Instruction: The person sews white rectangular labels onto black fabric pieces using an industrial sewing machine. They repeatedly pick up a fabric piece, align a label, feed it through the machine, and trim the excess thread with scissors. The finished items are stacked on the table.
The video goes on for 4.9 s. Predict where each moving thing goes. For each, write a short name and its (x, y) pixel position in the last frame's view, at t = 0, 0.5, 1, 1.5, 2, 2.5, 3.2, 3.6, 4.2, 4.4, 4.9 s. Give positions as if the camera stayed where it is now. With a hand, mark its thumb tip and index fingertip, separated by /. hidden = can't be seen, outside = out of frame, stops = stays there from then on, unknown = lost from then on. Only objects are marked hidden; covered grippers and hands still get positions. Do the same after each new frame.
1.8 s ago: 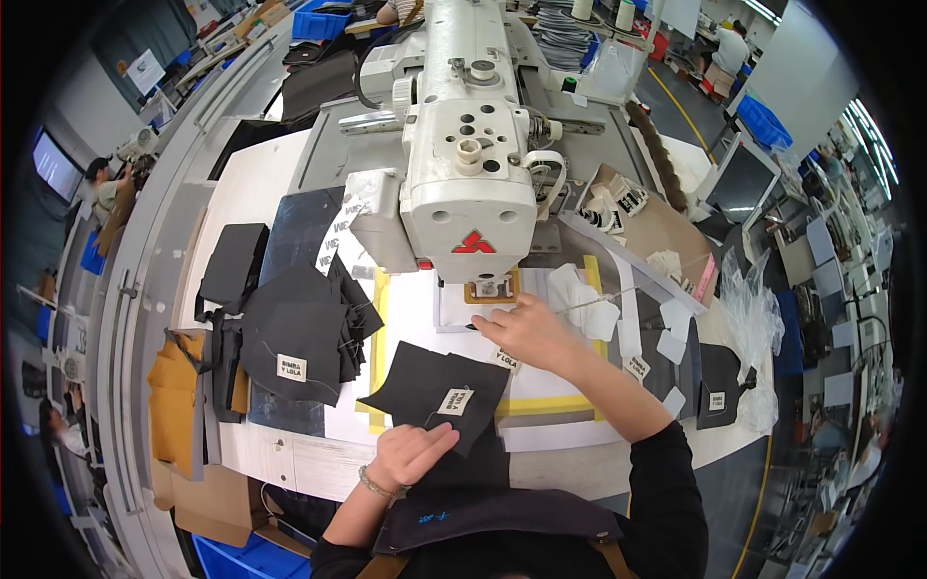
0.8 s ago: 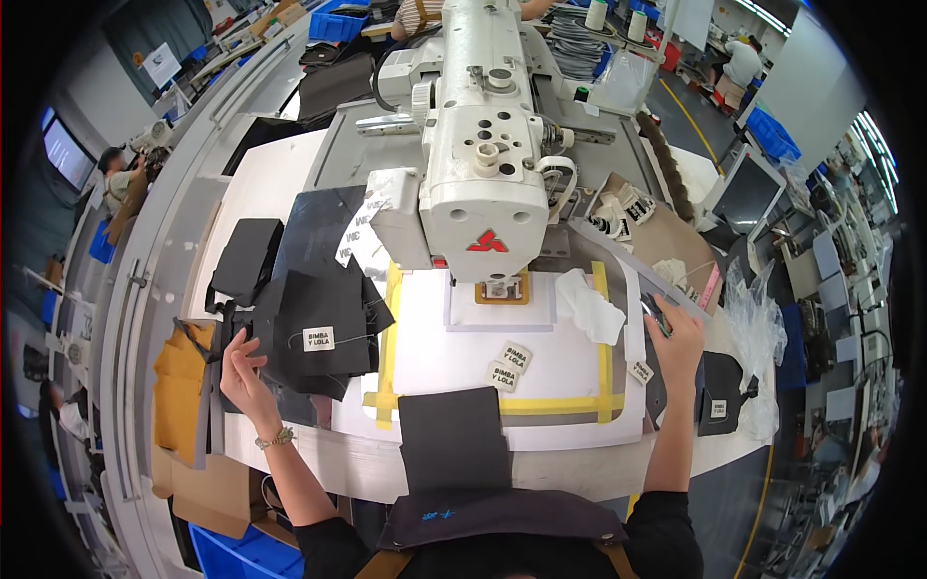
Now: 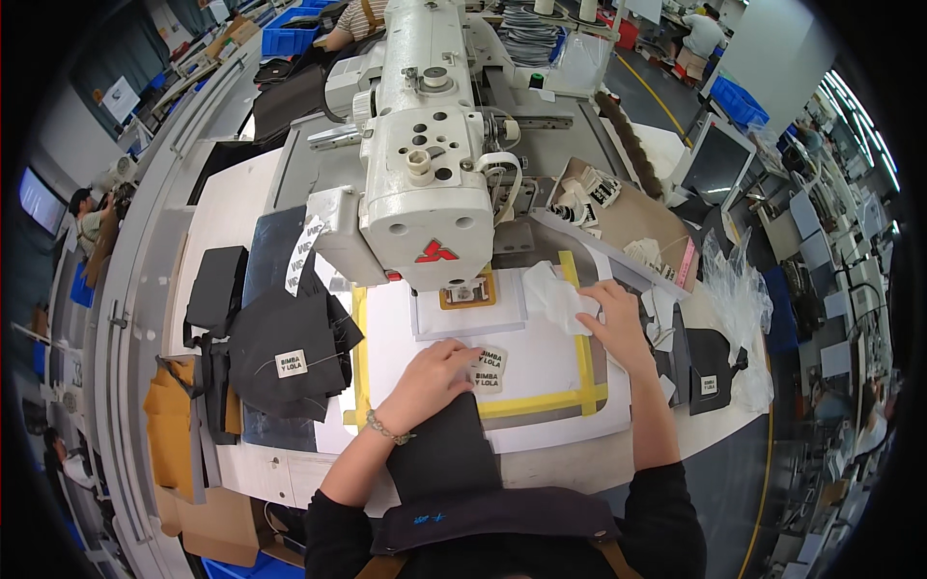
small white backing patch: hidden hidden hidden hidden hidden (509, 381) (501, 347) (496, 330) (469, 302) (469, 298) (468, 294)
left hand: (467, 385)/(478, 354) (482, 392)/(497, 366) (479, 392)/(494, 365) (480, 393)/(498, 366) (507, 379)/(509, 343) (490, 380)/(499, 372) (463, 364)/(461, 360) (472, 343)/(470, 338) (473, 362)/(468, 310) (477, 360)/(465, 306) (483, 363)/(469, 321)
right hand: (581, 321)/(582, 296) (593, 321)/(594, 305) (588, 315)/(593, 309) (592, 317)/(594, 314) (539, 372)/(539, 367) (517, 376)/(498, 375) (579, 314)/(585, 307) (502, 349)/(496, 326) (492, 341)/(492, 309) stops

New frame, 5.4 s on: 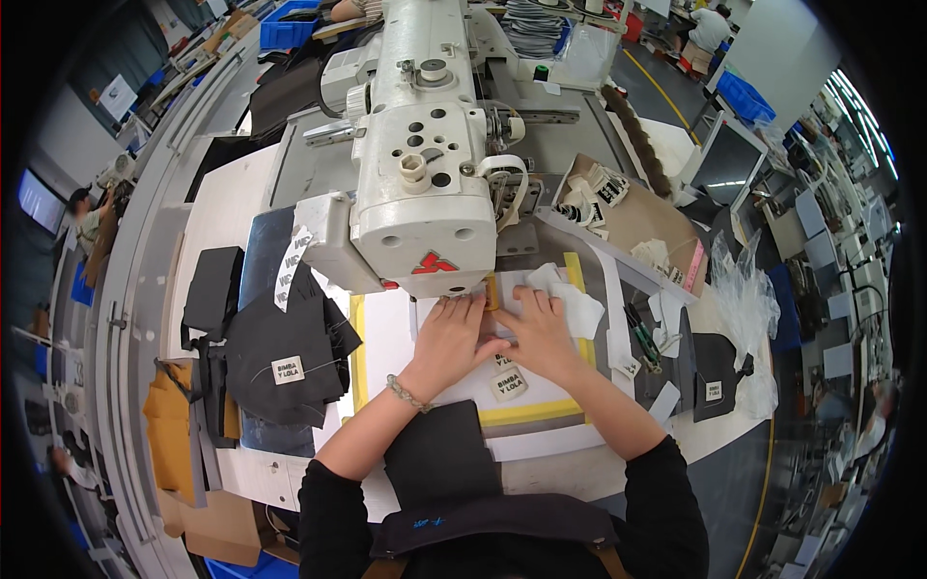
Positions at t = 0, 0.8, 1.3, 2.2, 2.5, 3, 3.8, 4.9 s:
black fabric panel: (442, 453) (442, 453) (442, 453) (443, 464) (444, 464) (445, 464) (434, 481) (549, 338)
white BIMBA Y LOLA label: (505, 360) (508, 359) (520, 369) (545, 389) stops
white BIMBA Y LOLA label: (508, 384) (508, 386) hidden hidden hidden hidden (539, 398) (539, 398)
left hand: (504, 346)/(482, 296) (500, 337)/(484, 297) (454, 409)/(456, 387) (447, 418)/(447, 410) (445, 419)/(443, 413) (444, 419)/(440, 417) (440, 495)/(454, 492) (484, 369)/(500, 356)
right hand: (497, 346)/(495, 316) (491, 388)/(494, 363) (532, 388)/(537, 378) (504, 431)/(511, 424) (498, 431)/(504, 427) (496, 434)/(503, 431) (494, 482)/(482, 485) (569, 356)/(570, 301)

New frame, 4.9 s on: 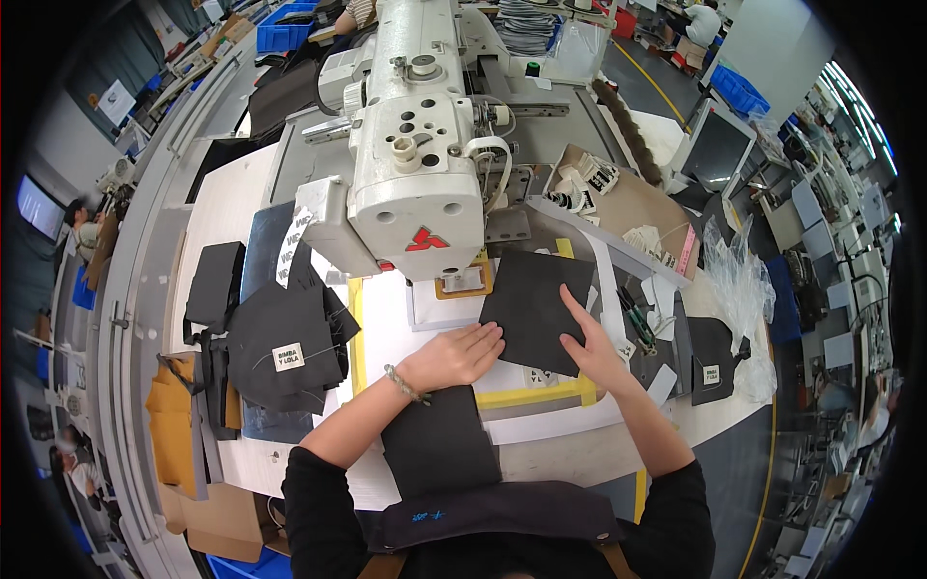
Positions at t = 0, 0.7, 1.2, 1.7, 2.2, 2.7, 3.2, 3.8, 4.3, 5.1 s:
black fabric panel: (537, 310) (466, 299) stops
left hand: (480, 354)/(496, 341) (431, 322)/(440, 307) (430, 341)/(422, 324) (430, 339)/(421, 324) (428, 336)/(422, 328) (425, 334)/(419, 330) (425, 335)/(419, 331) (425, 336)/(431, 322) (422, 336)/(426, 325) (419, 334)/(423, 323)
right hand: (564, 340)/(563, 286) (508, 318)/(500, 303) (503, 323)/(494, 303) (503, 323)/(495, 302) (508, 325)/(501, 304) (513, 327)/(512, 304) (508, 322)/(506, 294) (512, 335)/(507, 312) (514, 339)/(508, 314) (549, 381)/(552, 354)

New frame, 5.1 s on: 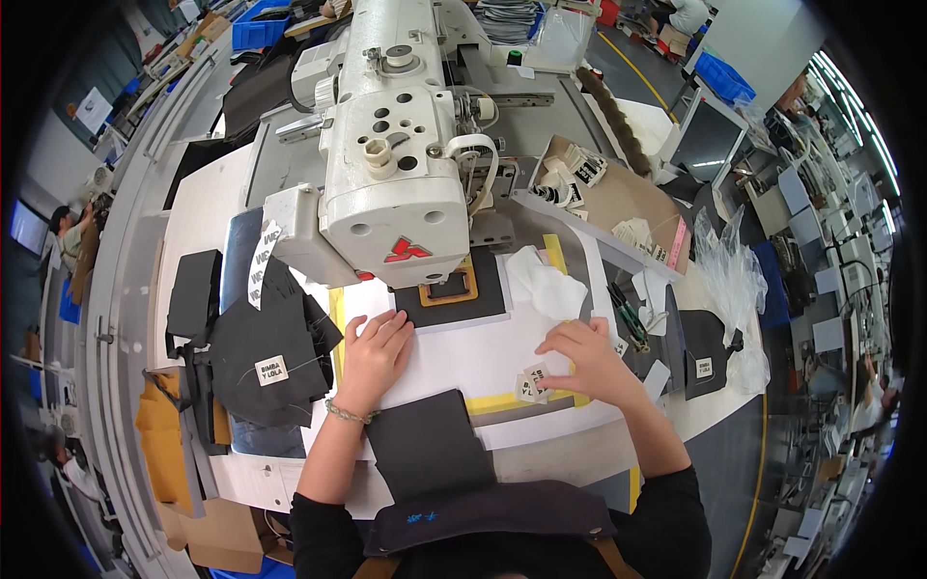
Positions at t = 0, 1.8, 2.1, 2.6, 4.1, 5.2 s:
black fabric panel: (449, 301) (449, 301) (449, 301) (449, 301) (449, 301) (429, 309)
white BIMBA Y LOLA label: (536, 381) (475, 332) (457, 306) (444, 290) stops
left hand: (406, 337)/(409, 326) (457, 368)/(454, 365) (446, 338)/(444, 327) (434, 316)/(438, 302) (464, 335)/(461, 304) (425, 284)/(417, 260)
right hand: (541, 382)/(544, 355) (496, 324)/(494, 321) (477, 312)/(474, 304) (464, 299)/(463, 291) (473, 311)/(456, 291) (473, 311)/(452, 281)

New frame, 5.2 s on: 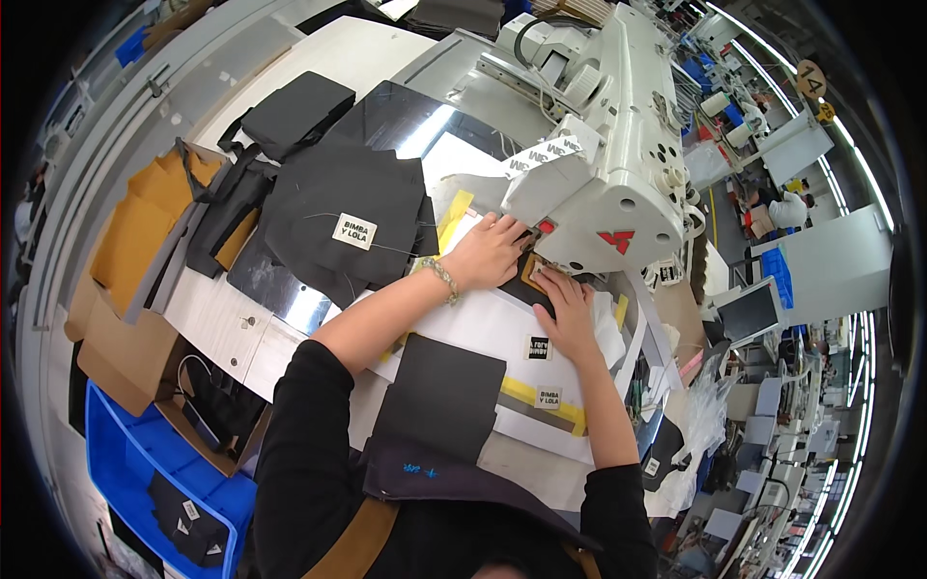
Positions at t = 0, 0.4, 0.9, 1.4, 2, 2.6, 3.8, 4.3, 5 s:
black fabric panel: (527, 284) (529, 282) (543, 284) (547, 285) (552, 279) (552, 277) (544, 281) stops
left hand: (515, 262)/(520, 240) (507, 263)/(514, 242) (502, 261)/(498, 252) (488, 262)/(499, 249) (492, 248)/(499, 237) (494, 243)/(500, 231) (498, 284)/(515, 277) (493, 278)/(509, 272) (493, 281)/(513, 279)
right hand: (536, 310)/(539, 276) (535, 310)/(541, 280) (537, 309)/(540, 285) (531, 312)/(533, 287) (533, 295)/(536, 275) (536, 298)/(541, 279) (522, 309)/(527, 298) (528, 306)/(528, 296) (530, 305)/(531, 289)

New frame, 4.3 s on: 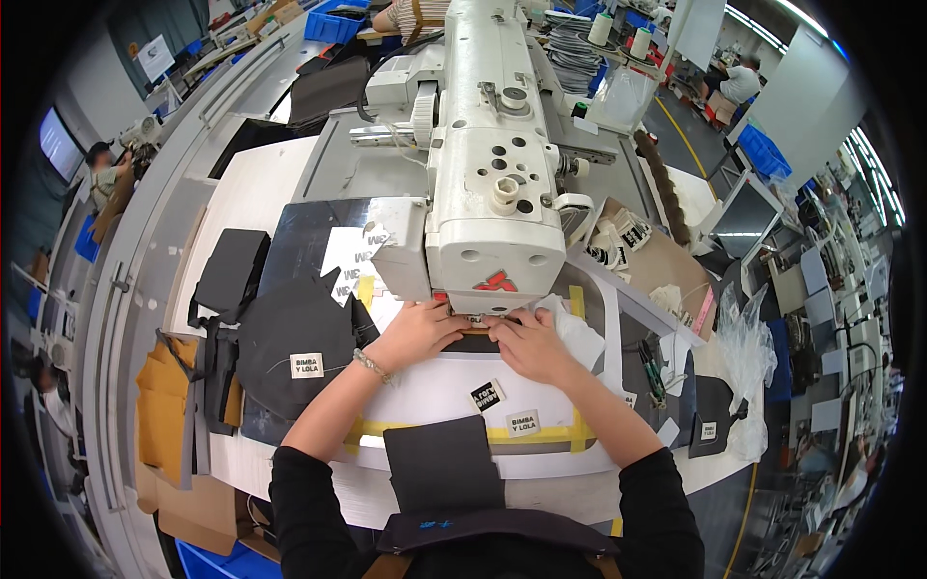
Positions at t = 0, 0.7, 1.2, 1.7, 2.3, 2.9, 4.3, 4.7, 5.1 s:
black fabric panel: (475, 339) (478, 339) (475, 338) (471, 337) (473, 321) (470, 321) (475, 364) stops
left hand: (456, 336)/(467, 324) (458, 338)/(476, 328) (460, 338)/(478, 325) (454, 338)/(469, 327) (445, 323)/(453, 312) (427, 332)/(426, 306) (428, 407)/(435, 399) (426, 413)/(439, 402) (425, 414)/(440, 400)
right hand: (502, 345)/(496, 337) (503, 343)/(495, 330) (501, 345)/(492, 335) (495, 351)/(486, 335) (501, 334)/(500, 329) (517, 344)/(516, 339) (528, 414)/(524, 410) (532, 417)/(533, 410) (655, 364)/(665, 356)

